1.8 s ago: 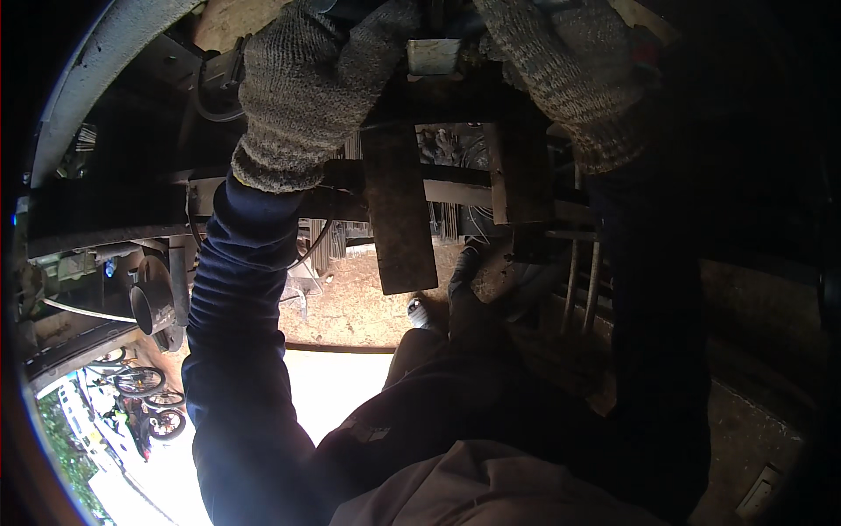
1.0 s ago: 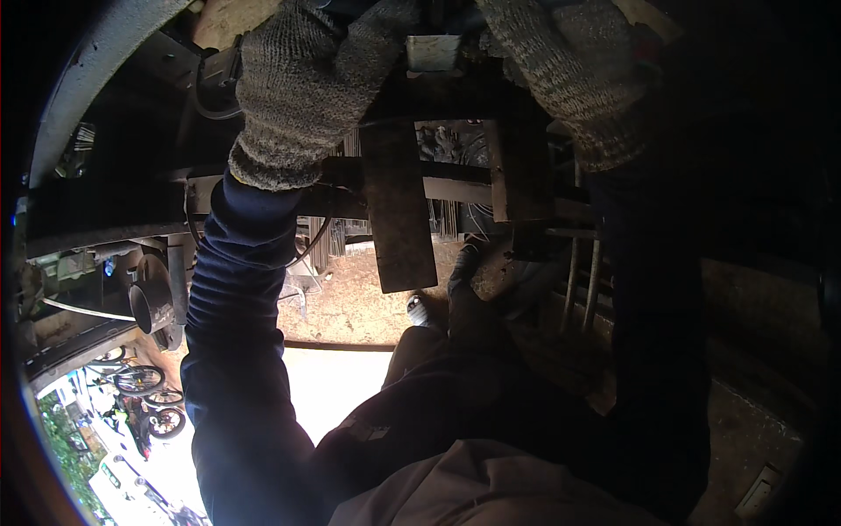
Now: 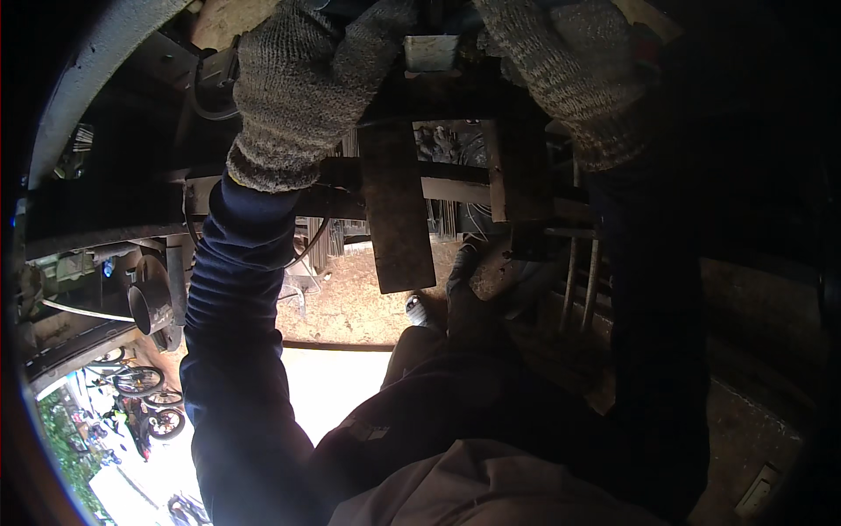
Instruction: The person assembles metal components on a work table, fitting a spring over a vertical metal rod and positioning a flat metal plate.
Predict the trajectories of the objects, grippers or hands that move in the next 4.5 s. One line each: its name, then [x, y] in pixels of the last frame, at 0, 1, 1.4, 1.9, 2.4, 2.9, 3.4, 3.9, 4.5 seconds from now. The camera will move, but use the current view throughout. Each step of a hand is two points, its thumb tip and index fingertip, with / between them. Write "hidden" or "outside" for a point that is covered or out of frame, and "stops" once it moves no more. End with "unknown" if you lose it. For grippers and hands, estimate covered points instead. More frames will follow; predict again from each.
left hand: [402, 7]/outside [389, 12]/outside [386, 7]/outside [386, 8]/outside [395, 16]/outside [401, 13]/outside [398, 14]/outside [381, 13]/outside [363, 14]/outside
right hand: [488, 22]/outside [495, 24]/outside [506, 27]/outside [506, 21]/[472, 1] outside outside [496, 6]/outside outside outside

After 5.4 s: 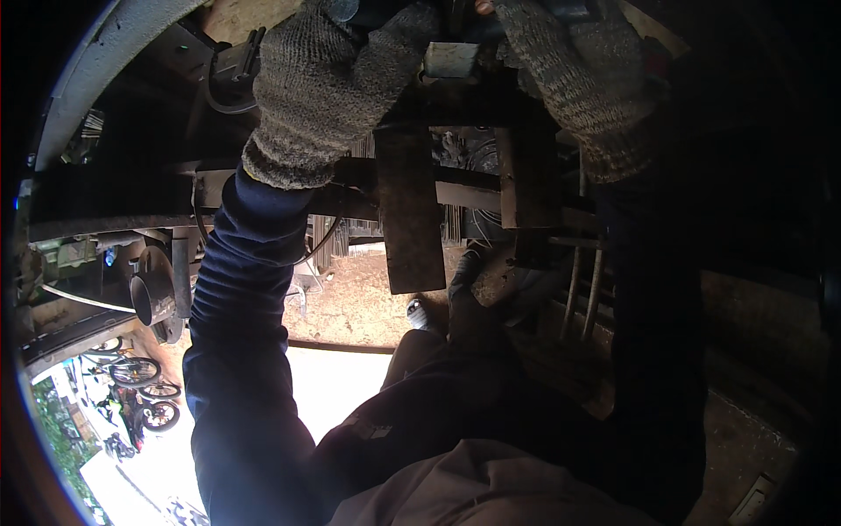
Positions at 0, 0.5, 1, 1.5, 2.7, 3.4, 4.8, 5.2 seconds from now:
left hand: [378, 21]/outside [378, 27]/outside [385, 24]/outside [370, 18]/outside [390, 14]/outside [402, 14]/outside [384, 23]/outside [417, 24]/outside
right hand: [554, 10]/outside [539, 14]/outside [526, 22]/outside [516, 33]/outside [498, 31]/outside [500, 26]/outside [509, 41]/[496, 2] [577, 6]/outside

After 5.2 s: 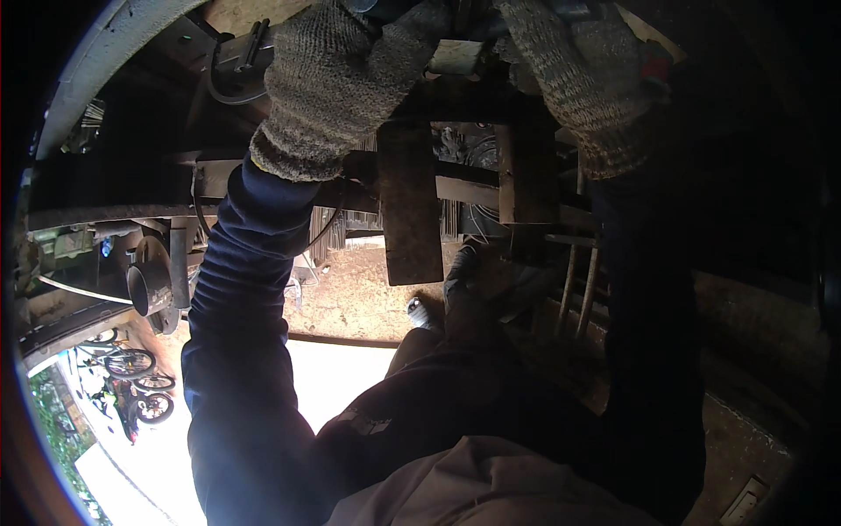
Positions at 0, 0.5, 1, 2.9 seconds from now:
right hand: [583, 9]/outside [522, 29]/outside [522, 28]/outside [519, 15]/outside

